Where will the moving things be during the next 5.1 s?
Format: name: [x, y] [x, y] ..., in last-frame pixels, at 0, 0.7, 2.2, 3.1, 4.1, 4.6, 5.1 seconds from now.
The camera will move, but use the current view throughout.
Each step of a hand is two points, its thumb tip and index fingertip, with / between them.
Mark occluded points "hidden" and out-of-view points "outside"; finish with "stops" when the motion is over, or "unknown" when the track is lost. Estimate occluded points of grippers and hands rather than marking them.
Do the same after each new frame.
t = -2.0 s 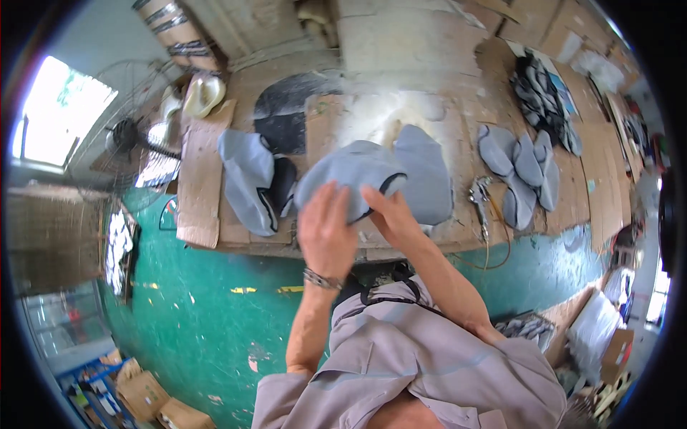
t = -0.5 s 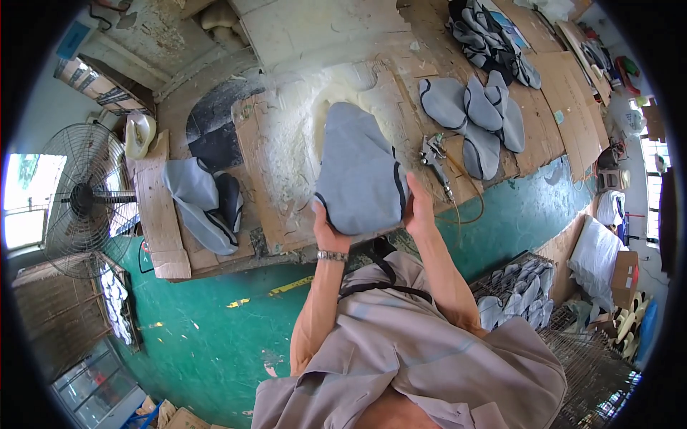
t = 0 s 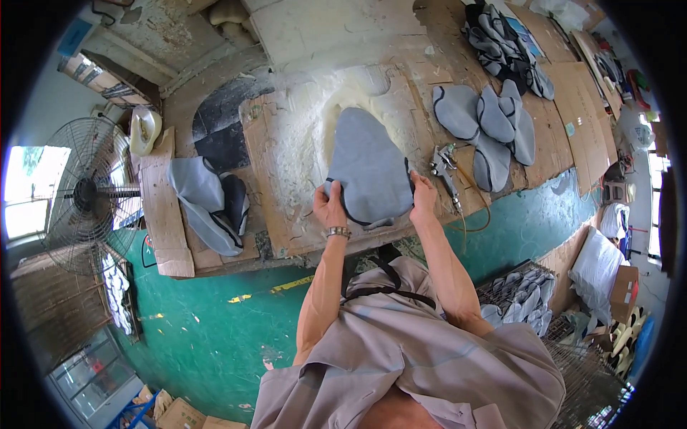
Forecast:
gray saddle cover with black trim: [368, 169] [342, 163] [362, 166] [362, 166] hidden hidden hidden
gray saddle cover with black trim: [234, 204] [234, 204] [312, 200] [371, 224] [372, 160] [364, 158] [365, 158]
left hand: [334, 182]/[333, 184] [325, 176]/[305, 176] [249, 217]/[256, 202] [336, 217]/[342, 211] [336, 157]/[329, 162] [331, 157]/[317, 159] [217, 234]/[202, 233]
right hand: [413, 170]/[410, 175] [368, 181]/[366, 169] [381, 193]/[376, 180] [426, 209]/[406, 213] [407, 159]/[408, 164] [365, 185]/[362, 169] [364, 186]/[360, 170]

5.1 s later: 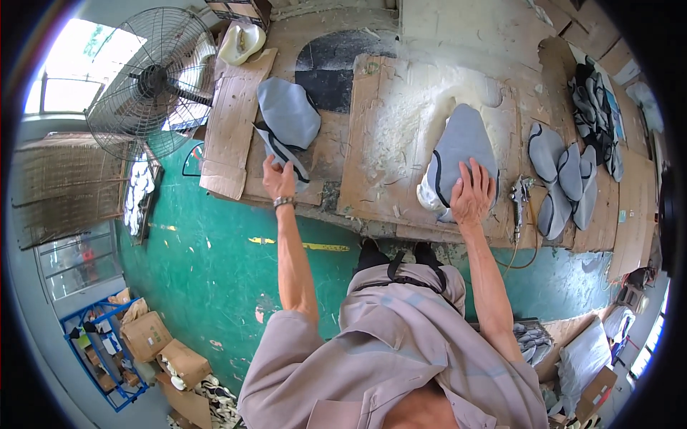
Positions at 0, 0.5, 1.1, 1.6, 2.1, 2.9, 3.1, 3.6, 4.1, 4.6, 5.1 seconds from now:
gray saddle cover with black trim: [281, 152] [441, 140] [470, 130] [482, 130] [464, 181] [468, 162] [468, 162] [468, 162] hidden hidden hidden
gray saddle cover with black trim: [289, 112] [289, 112] [289, 112] [289, 112] [289, 112] [289, 112] [297, 109] [410, 119] [474, 169] [461, 170] [470, 167]
left hand: [291, 164]/[274, 157] [431, 181]/[422, 147] [404, 128]/[441, 118] [416, 128]/[445, 125] [421, 186]/[425, 192] [353, 139]/[340, 146] [294, 138]/[280, 150] [385, 118]/[376, 101] [421, 172]/[436, 167] [417, 169]/[416, 172] [422, 157]/[412, 147]
right hand: [462, 181]/[465, 165] [437, 152]/[427, 150] [522, 122]/[509, 119] [544, 150]/[520, 142] [508, 203]/[497, 206] [459, 168]/[466, 157] [462, 167]/[466, 157] [460, 149]/[445, 145] [507, 196]/[501, 188] [492, 199]/[488, 202] [493, 187]/[500, 180]

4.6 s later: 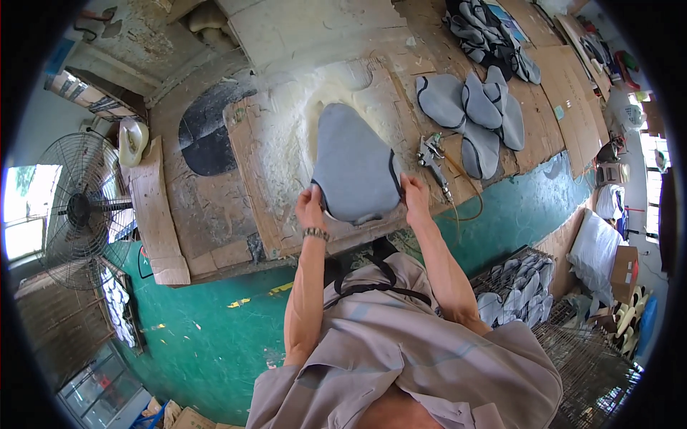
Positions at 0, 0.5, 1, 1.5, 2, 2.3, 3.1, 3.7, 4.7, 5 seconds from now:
metal spray gun with hoses: [433, 160] [433, 160] [433, 160] [423, 158] [468, 227] [481, 281] [499, 319] [493, 319] [491, 366] [495, 381]
left hand: [314, 187]/[317, 190] [313, 175]/[300, 170] [364, 142]/[350, 120] [362, 144]/[350, 123] [361, 140]/[344, 116] [381, 178]/[363, 135] [356, 210]/[372, 163] [355, 217]/[367, 161] [329, 289]/[324, 284] [325, 322]/[325, 322]
right hand: [401, 176]/[398, 180] [387, 169]/[391, 159] [404, 177]/[411, 162] [435, 181]/[437, 168] [470, 245]/[479, 228] [477, 302]/[489, 280] [504, 338]/[510, 307] [496, 336]/[502, 307] [490, 375]/[501, 349] [489, 390]/[511, 359]

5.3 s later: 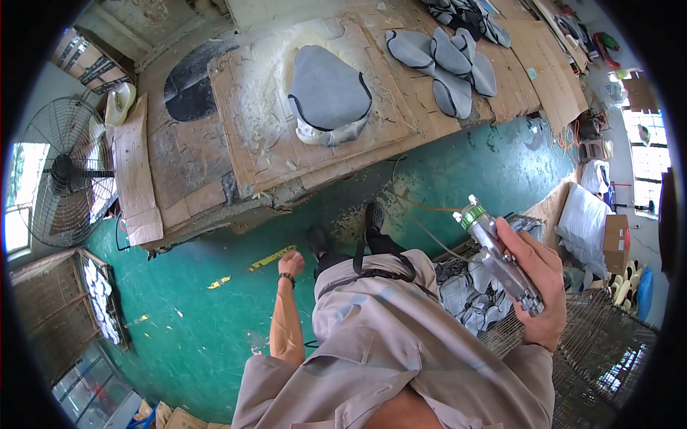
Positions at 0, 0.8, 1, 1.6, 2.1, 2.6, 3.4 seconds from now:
metal spray gun with hoses: [497, 255] [471, 304] [437, 331] [341, 380] [400, 371] [510, 303] [421, 203]
left hand: [300, 252]/[299, 251] [288, 269]/[288, 268] [281, 263]/[281, 262] [285, 274]/[286, 272] [284, 270]/[284, 269] [303, 263]/[301, 261] [403, 232]/[408, 223]
right hand: [495, 276]/[501, 220] [447, 323]/[481, 265] [420, 347]/[460, 291] [347, 387]/[341, 355] [412, 378]/[403, 350] [508, 317]/[515, 278] [501, 239]/[536, 189]

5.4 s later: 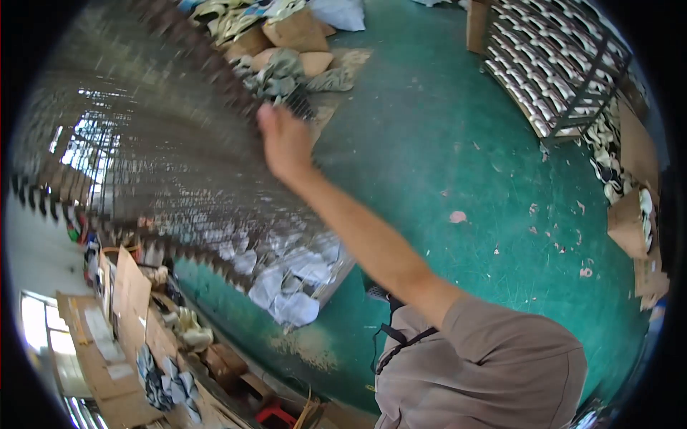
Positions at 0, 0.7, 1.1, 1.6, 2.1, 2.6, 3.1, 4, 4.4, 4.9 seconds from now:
metal spray gun with hoses: hidden hidden [368, 363] [352, 256] [340, 177] [324, 170] [319, 167] [366, 177] [427, 224] [462, 336]
metal drying rack with hinged wire trays: [150, 150] [195, 134] [222, 102] [193, 212] [193, 212] [193, 212] [193, 212] [193, 212] [193, 212] [228, 176]
left hand: outside outside [387, 357]/[390, 360] [385, 226]/[391, 234] [352, 174]/[361, 180] [335, 166]/[342, 172] [330, 159]/[336, 159] [380, 166]/[387, 167] [435, 205]/[440, 204] [471, 310]/[469, 303]
right hand: [265, 108]/[271, 117] [237, 202]/[243, 161] [339, 183]/[318, 157] [403, 124]/[401, 117] [390, 108]/[392, 109] [336, 73]/[338, 74] [310, 66]/[313, 68] [326, 103]/[324, 105] [347, 133]/[342, 137] [274, 230]/[250, 209]

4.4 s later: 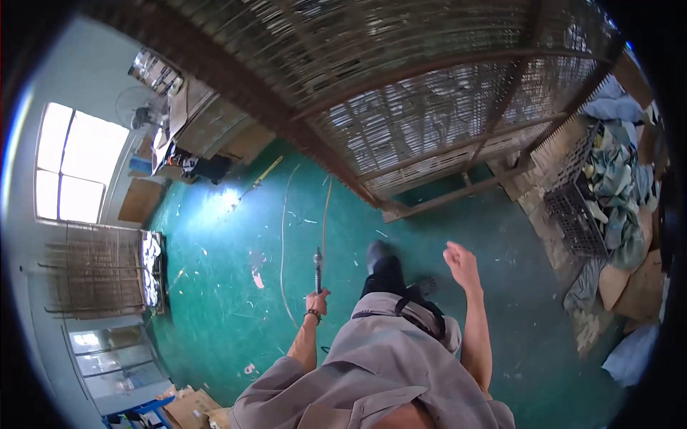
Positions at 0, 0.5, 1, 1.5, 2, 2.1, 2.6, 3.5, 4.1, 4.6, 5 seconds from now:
metal spray gun with hoses: [318, 268] [224, 236] [201, 252] [191, 233] [197, 191] [199, 189] [172, 180] [197, 98] [203, 86] [202, 79] [217, 81]
metal drying rack with hinged wire trays: [419, 91] [421, 52] [426, 88] [384, 81] [401, 116] [431, 130] [367, 103] [352, 61] [378, 71] [404, 80] [379, 119]
left hand: [327, 287]/[329, 293] [234, 252]/[242, 255] [213, 265]/[219, 268] [205, 246]/[212, 245] [207, 211]/[213, 212] [203, 205]/[208, 207] [180, 192]/[185, 193] [204, 109]/[209, 111] [204, 98]/[208, 101] [206, 93]/[210, 92] [218, 100]/[228, 96]
right hand: [445, 255]/[449, 246] [250, 118]/[270, 96] [274, 115]/[292, 98] [256, 179]/[263, 172] [257, 201]/[269, 186] [267, 203]/[279, 197] [206, 193]/[271, 194] [223, 250]/[296, 249] [255, 282]/[337, 303] [289, 286]/[355, 318] [296, 346]/[311, 291]

